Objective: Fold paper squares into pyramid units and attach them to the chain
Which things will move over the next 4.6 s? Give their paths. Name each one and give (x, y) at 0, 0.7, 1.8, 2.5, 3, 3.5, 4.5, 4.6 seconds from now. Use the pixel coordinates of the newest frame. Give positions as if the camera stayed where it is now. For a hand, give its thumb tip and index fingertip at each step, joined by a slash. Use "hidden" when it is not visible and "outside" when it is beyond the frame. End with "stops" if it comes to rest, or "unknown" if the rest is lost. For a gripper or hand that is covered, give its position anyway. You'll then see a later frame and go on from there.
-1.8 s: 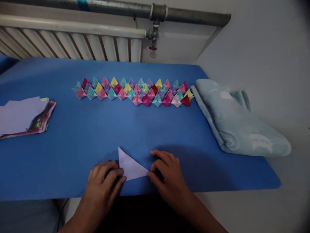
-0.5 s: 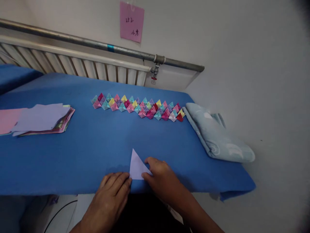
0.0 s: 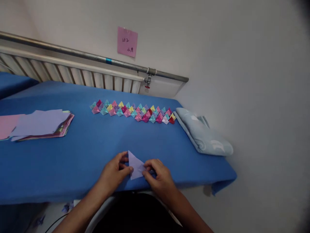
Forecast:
lavender folded paper: (135, 167) (130, 165) (132, 190) (127, 174) (131, 165) (132, 160) (129, 166) (129, 166)
left hand: (133, 165)/(129, 153) (122, 174)/(122, 173) (126, 193)/(124, 200) (124, 171)/(126, 163) (126, 169)/(129, 159) (125, 167)/(128, 157) (120, 164)/(125, 158) (120, 164)/(125, 157)
right hand: (146, 172)/(144, 168) (157, 177)/(154, 172) (134, 193)/(126, 199) (134, 172)/(123, 160) (135, 163)/(134, 145) (133, 160)/(130, 146) (134, 161)/(127, 158) (135, 161)/(127, 157)

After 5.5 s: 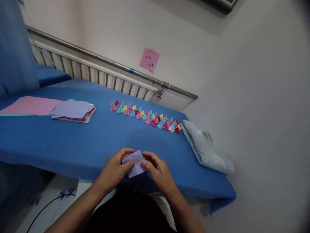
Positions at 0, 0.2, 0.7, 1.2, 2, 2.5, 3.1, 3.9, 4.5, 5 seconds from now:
lavender folded paper: (136, 164) (139, 167) (139, 175) (135, 164) (133, 163) (134, 163) (134, 163) (134, 163) (133, 162) (132, 160)
left hand: (136, 160)/(136, 153) (137, 161)/(138, 162) (137, 162)/(134, 170) (132, 155)/(129, 160) (124, 164)/(131, 164) (127, 163)/(129, 162) (127, 157)/(125, 158) (126, 155)/(134, 153) (124, 160)/(133, 160) (124, 160)/(130, 159)
right hand: (143, 161)/(140, 155) (142, 161)/(141, 165) (144, 157)/(143, 166) (143, 162)/(142, 157) (138, 171)/(135, 165) (140, 165)/(137, 165) (142, 162)/(142, 165) (144, 162)/(144, 163) (139, 167)/(132, 166) (134, 166)/(132, 164)

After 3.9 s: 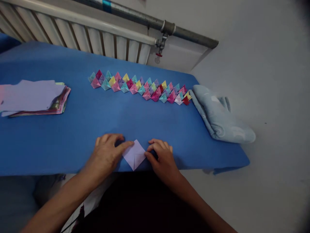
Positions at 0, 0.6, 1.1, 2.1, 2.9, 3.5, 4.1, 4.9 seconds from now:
lavender folded paper: (135, 155) (134, 155) (132, 153) (132, 153) (133, 154) (133, 154) (135, 156) (136, 144)
left hand: (123, 148)/(133, 143) (121, 156)/(134, 151) (121, 156)/(129, 152) (123, 152)/(127, 151) (129, 148)/(126, 150) (127, 147)/(122, 150) (130, 154)/(134, 157) (133, 146)/(127, 145)
right hand: (147, 150)/(148, 152) (142, 159)/(133, 160) (135, 159)/(132, 157) (136, 153)/(133, 153) (136, 150)/(136, 151) (134, 148)/(133, 150) (137, 146)/(134, 143) (156, 144)/(153, 140)

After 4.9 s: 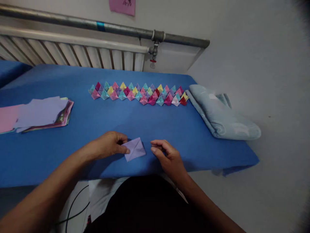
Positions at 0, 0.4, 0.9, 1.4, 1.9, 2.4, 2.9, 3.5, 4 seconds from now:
lavender folded paper: (134, 149) (137, 140) (136, 151) (135, 160) (135, 154) stops
left hand: (131, 152)/(125, 151) (134, 147)/(129, 152) (128, 148)/(130, 148) (127, 163)/(132, 159) (127, 159)/(129, 158) (128, 153)/(127, 158) (130, 153)/(125, 158) (129, 153)/(125, 157) (127, 167)/(136, 160)
right hand: (153, 147)/(150, 144) (136, 146)/(135, 145) (144, 148)/(140, 148) (144, 163)/(139, 159) (144, 157)/(143, 158) (144, 155)/(146, 158) stops

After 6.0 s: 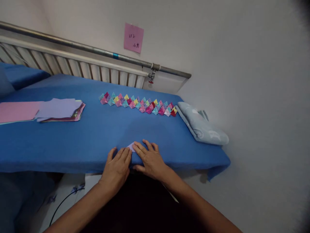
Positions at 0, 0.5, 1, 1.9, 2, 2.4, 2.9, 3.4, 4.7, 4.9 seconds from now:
lavender folded paper: (132, 147) (139, 150) (139, 148) (138, 137) (137, 137) (136, 137) (136, 135) (137, 135) (139, 138) (139, 140)
left hand: (126, 162)/(133, 151) (136, 149)/(133, 150) (135, 148)/(135, 150) (136, 139)/(137, 140) (136, 139)/(136, 141) (136, 140)/(135, 141) (135, 136)/(135, 137) (134, 137)/(135, 136) (133, 141)/(135, 138) (137, 138)/(133, 138)
right hand: (135, 167)/(133, 147) (146, 163)/(146, 146) (146, 161)/(146, 149) (140, 145)/(139, 136) (141, 145)/(138, 135) (142, 144)/(137, 136) (140, 139)/(139, 142) (141, 139)/(138, 131) (145, 139)/(141, 138) (145, 142)/(140, 142)

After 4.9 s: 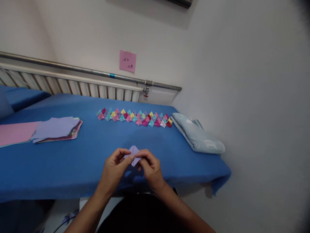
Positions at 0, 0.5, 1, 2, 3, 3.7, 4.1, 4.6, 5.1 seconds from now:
lavender folded paper: (134, 155) (133, 159) (135, 166) (134, 163) (133, 170) (130, 165) (130, 168) stops
left hand: (132, 154)/(129, 154) (135, 159)/(130, 152) (136, 162)/(135, 165) (135, 167)/(132, 172) (133, 164)/(130, 172) (131, 162)/(127, 169) (131, 161)/(130, 166) (130, 161)/(129, 165) (131, 161)/(133, 160)
right hand: (140, 158)/(136, 158) (136, 153)/(135, 158) (136, 154)/(134, 159) (136, 152)/(136, 159) (131, 158)/(134, 165) (134, 160)/(134, 164) (131, 162)/(134, 166) (132, 164)/(132, 159) (132, 166)/(132, 164)

